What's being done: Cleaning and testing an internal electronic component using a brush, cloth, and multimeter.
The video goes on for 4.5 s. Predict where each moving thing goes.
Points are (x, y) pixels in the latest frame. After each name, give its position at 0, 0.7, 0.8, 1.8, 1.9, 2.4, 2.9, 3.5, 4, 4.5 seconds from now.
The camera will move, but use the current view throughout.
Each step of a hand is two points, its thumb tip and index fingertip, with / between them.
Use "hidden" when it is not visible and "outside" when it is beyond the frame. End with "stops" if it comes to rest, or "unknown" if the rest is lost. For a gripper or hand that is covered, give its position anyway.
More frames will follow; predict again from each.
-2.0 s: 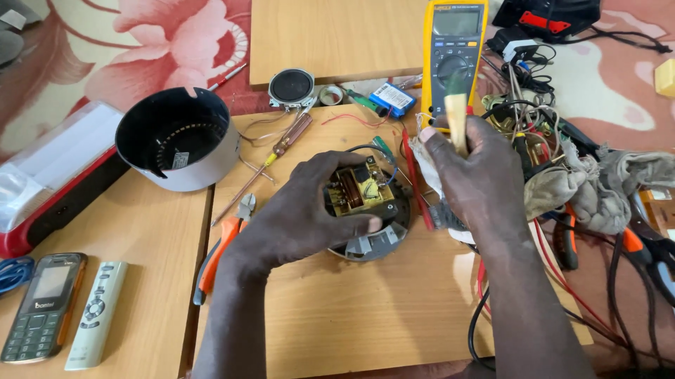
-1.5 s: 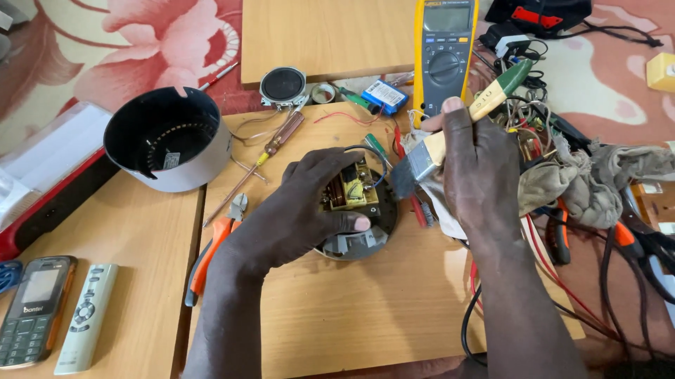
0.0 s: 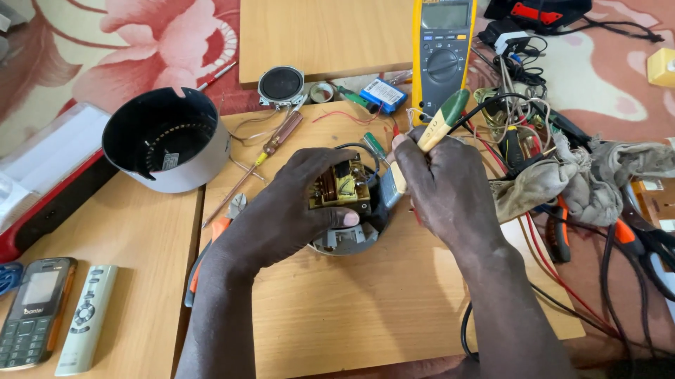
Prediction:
electric motor assembly on round grey base: (346, 202) (345, 202) (344, 203) (347, 181) stops
paintbrush with green-tipped wooden handle: (415, 156) (423, 161) (423, 159) (484, 170) (445, 183) (452, 234) (390, 280) stops
dirty grey-white rag: (578, 182) (578, 182) (578, 182) (578, 182) (578, 182) (578, 182) (578, 182) (547, 185) (523, 147) (483, 200)
left hand: (352, 221)/(358, 156) (353, 222)/(357, 156) (353, 221)/(358, 158) (372, 180)/(331, 137) (373, 184)/(332, 135) (371, 183)/(331, 135) (370, 183)/(331, 135) (363, 186)/(335, 137) (371, 195)/(332, 133) (366, 186)/(333, 139)
right hand: (399, 138)/(396, 168) (407, 136)/(399, 180) (408, 134)/(396, 175) (497, 130)/(464, 162) (442, 146)/(426, 161) (415, 186)/(430, 225) (443, 156)/(442, 198) (582, 164)/(585, 157) (523, 135)/(557, 110) (402, 191)/(410, 176)

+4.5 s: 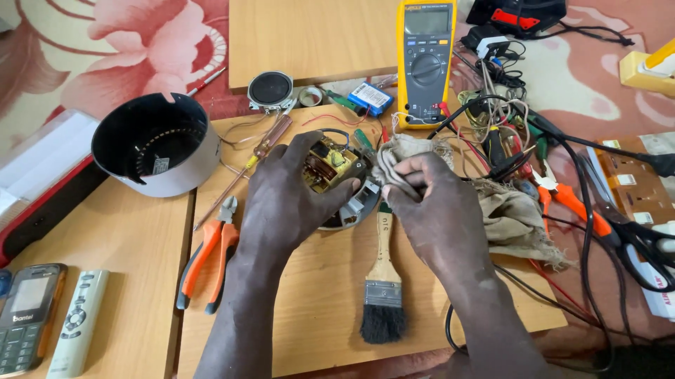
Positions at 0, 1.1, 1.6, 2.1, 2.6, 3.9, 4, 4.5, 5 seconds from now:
electric motor assembly on round grey base: (336, 179) (325, 154) (316, 148) (315, 162) (315, 161) (330, 163) (338, 160) (329, 157) (332, 162)
dirty grey-white rag: (464, 195) (431, 202) (389, 176) (360, 166) (360, 165) (361, 178) (386, 179) (379, 168) (382, 172)
left hand: (353, 184)/(320, 139) (317, 194)/(319, 119) (313, 176)/(312, 120) (324, 181)/(327, 126) (316, 177)/(325, 124) (330, 183)/(337, 127) (321, 181)/(340, 124) (324, 180)/(331, 123) (319, 177)/(335, 127)
right hand: (388, 189)/(396, 174) (397, 135)/(408, 131) (391, 147)/(426, 121) (319, 186)/(340, 132) (347, 181)/(347, 126) (355, 185)/(368, 139) (400, 146)/(415, 107) (358, 195)/(374, 116) (356, 187)/(363, 127)

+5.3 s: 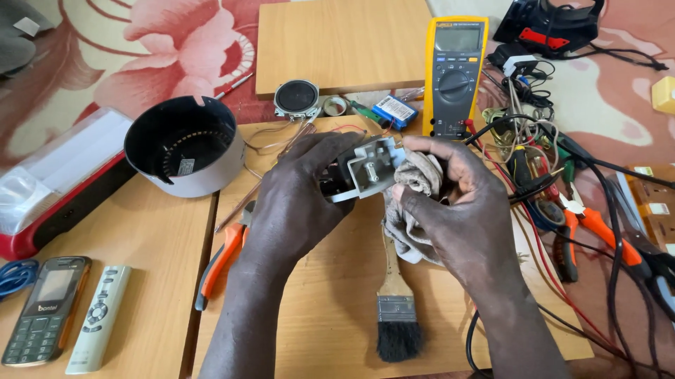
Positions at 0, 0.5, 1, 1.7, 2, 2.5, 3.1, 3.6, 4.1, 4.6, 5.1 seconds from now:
electric motor assembly on round grey base: (356, 171) (351, 176) (347, 174) (337, 175) (343, 175) (347, 176) (342, 160) (342, 157) (349, 161) (374, 194) (358, 200)
dirty grey-white rag: (416, 195) (399, 192) (426, 202) (400, 176) (402, 184) (416, 193) (409, 171) (431, 177) (454, 159) (484, 194) (484, 194)
left hand: (340, 187)/(361, 136) (351, 190)/(364, 137) (341, 194)/(353, 139) (335, 190)/(343, 139) (354, 190)/(353, 141) (349, 190)/(354, 144) (354, 179)/(349, 133) (352, 181)/(338, 129) (352, 182)/(346, 132) (366, 221)/(377, 164) (300, 155)/(302, 157)
right hand: (398, 195)/(404, 142) (379, 204)/(383, 146) (416, 184)/(435, 138) (369, 194)/(378, 143) (381, 199)/(383, 143) (411, 184)/(416, 139) (382, 180)/(378, 160) (399, 175)/(418, 151) (439, 179)/(449, 164) (415, 162)/(418, 212) (381, 195)/(384, 172)

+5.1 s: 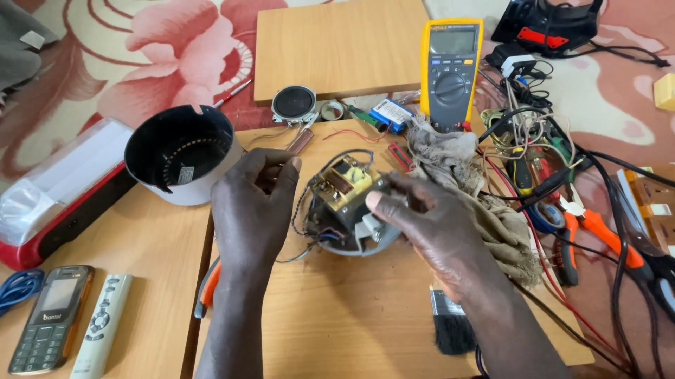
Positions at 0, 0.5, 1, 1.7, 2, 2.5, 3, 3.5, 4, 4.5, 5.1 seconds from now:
electric motor assembly on round grey base: (352, 205) (365, 182) (362, 186) (365, 179) (364, 181) (361, 190) (354, 197) stops
tiny scrap of thin wire: hidden hidden hidden hidden hidden hidden hidden (269, 192) hidden hidden (147, 267)
left hand: (293, 161)/(296, 163) (265, 180)/(269, 185) (304, 210)/(307, 207) (305, 208)/(303, 210) (303, 208)/(297, 209) (270, 182)/(270, 162) (273, 168)/(283, 169) (259, 170)/(255, 166) (121, 272)/(144, 263) (186, 209)/(182, 212) (293, 240)/(294, 213)
right hand: (374, 200)/(378, 176) (396, 169)/(392, 174) (392, 167)/(391, 184) (397, 162)/(399, 181) (397, 166)/(400, 181) (384, 179)/(387, 186) (375, 189)/(389, 183) (371, 195)/(386, 187) (372, 192)/(371, 191) (368, 190)/(384, 187) (368, 189)/(387, 187)

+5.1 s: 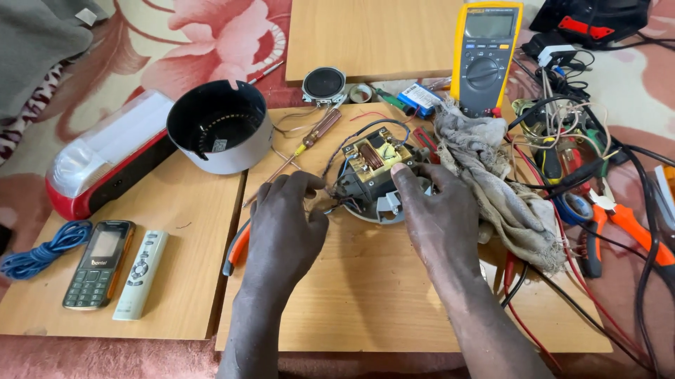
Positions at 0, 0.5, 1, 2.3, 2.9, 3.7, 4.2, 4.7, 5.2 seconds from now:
dirty grey-white rag: (494, 187) (494, 187) (494, 187) (494, 187) (494, 187) (494, 187) (494, 187) (501, 178) (531, 204)
left hand: (317, 212)/(320, 187) (354, 202)/(346, 156) (344, 171)/(344, 142) (347, 151)/(341, 152) (342, 182)/(343, 165) (349, 171)/(340, 162) (347, 172)/(345, 173) (344, 172)/(345, 173) (336, 173)/(344, 171)
right hand: (393, 166)/(412, 167) (397, 175)/(414, 175) (411, 177)/(422, 203) (399, 157)/(400, 158) (399, 155)/(401, 156) (399, 156)/(399, 159) (400, 157)/(398, 157) (454, 158)/(477, 130) (465, 122)/(466, 104)

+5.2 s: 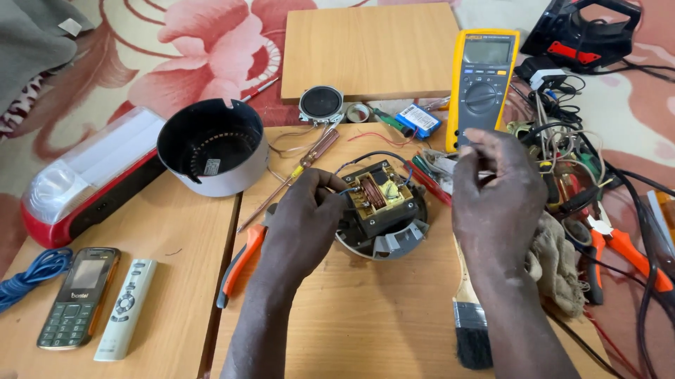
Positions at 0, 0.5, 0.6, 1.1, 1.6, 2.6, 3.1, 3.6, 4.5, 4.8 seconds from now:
dirty grey-white rag: (540, 237) (517, 224) stops
left hand: (339, 200)/(346, 196) (348, 196)/(347, 194) (349, 197)/(348, 195) (344, 186)/(326, 178) (323, 169)/(321, 165) (303, 153)/(316, 155) (305, 152)/(314, 155) (361, 176)/(350, 155) (373, 191)/(380, 182) (364, 192)/(375, 190)
right hand: (469, 149)/(470, 131) (398, 168)/(405, 149) (404, 164)/(406, 151) (415, 153)/(411, 161) (420, 150)/(406, 164) (391, 165)/(393, 167) (371, 178)/(366, 165) (386, 170)/(380, 161) (389, 172)/(384, 171) (388, 170)/(386, 171)

